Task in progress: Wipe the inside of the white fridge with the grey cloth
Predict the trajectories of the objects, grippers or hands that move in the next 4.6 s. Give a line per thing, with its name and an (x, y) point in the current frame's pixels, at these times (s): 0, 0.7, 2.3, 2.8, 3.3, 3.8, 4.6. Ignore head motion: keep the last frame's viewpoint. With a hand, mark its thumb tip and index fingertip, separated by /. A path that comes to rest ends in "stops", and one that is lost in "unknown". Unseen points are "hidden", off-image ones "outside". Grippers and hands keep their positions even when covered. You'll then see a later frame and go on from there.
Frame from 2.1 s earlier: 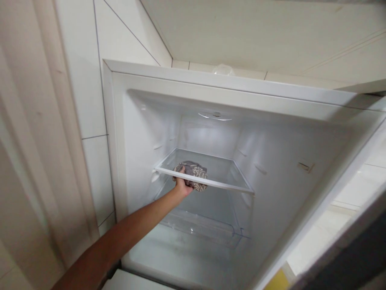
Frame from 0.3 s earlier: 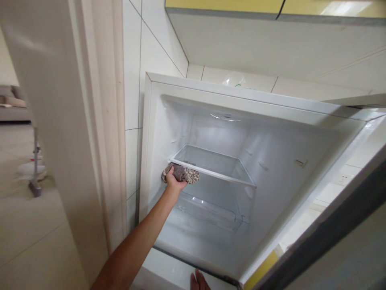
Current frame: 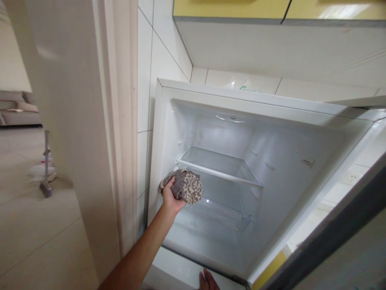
grey patterned cloth: (184, 186) (162, 221) (235, 240) (262, 174) (207, 139) (191, 126) (206, 131)
left hand: (177, 178)/(181, 174) (166, 224)/(160, 213) outside/(168, 236) (167, 169)/(154, 150) (168, 147)/(158, 136) (167, 147)/(157, 140) (168, 148)/(156, 142)

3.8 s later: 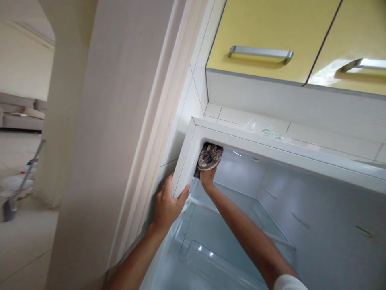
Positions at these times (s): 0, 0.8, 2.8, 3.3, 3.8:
grey patterned cloth: (209, 159) (218, 163) (246, 189) (260, 205) (231, 206)
right hand: (199, 158)/(212, 151) (221, 164)/(219, 157) (242, 194)/(244, 188) (258, 210)/(265, 205) (235, 216)/(232, 204)

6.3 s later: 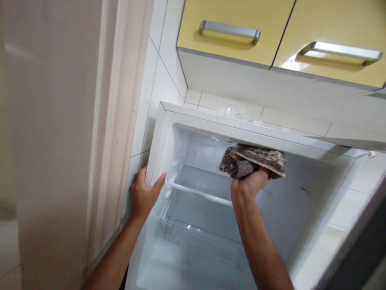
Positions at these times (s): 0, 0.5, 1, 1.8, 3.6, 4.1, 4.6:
grey patterned cloth: (252, 162) (191, 142) (202, 145) (230, 166) outside hidden hidden
right hand: (264, 160)/(270, 153) (185, 141)/(201, 136) (201, 144)/(207, 141) (232, 157)/(234, 160) outside unknown

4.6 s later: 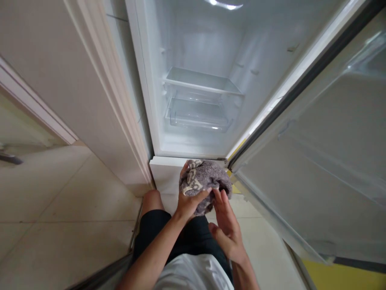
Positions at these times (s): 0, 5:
grey patterned cloth: (204, 184) (158, 250)
left hand: (209, 187)/(196, 169) (158, 250)/(150, 238)
right hand: (212, 222)/(221, 196) (196, 160)/(190, 152)

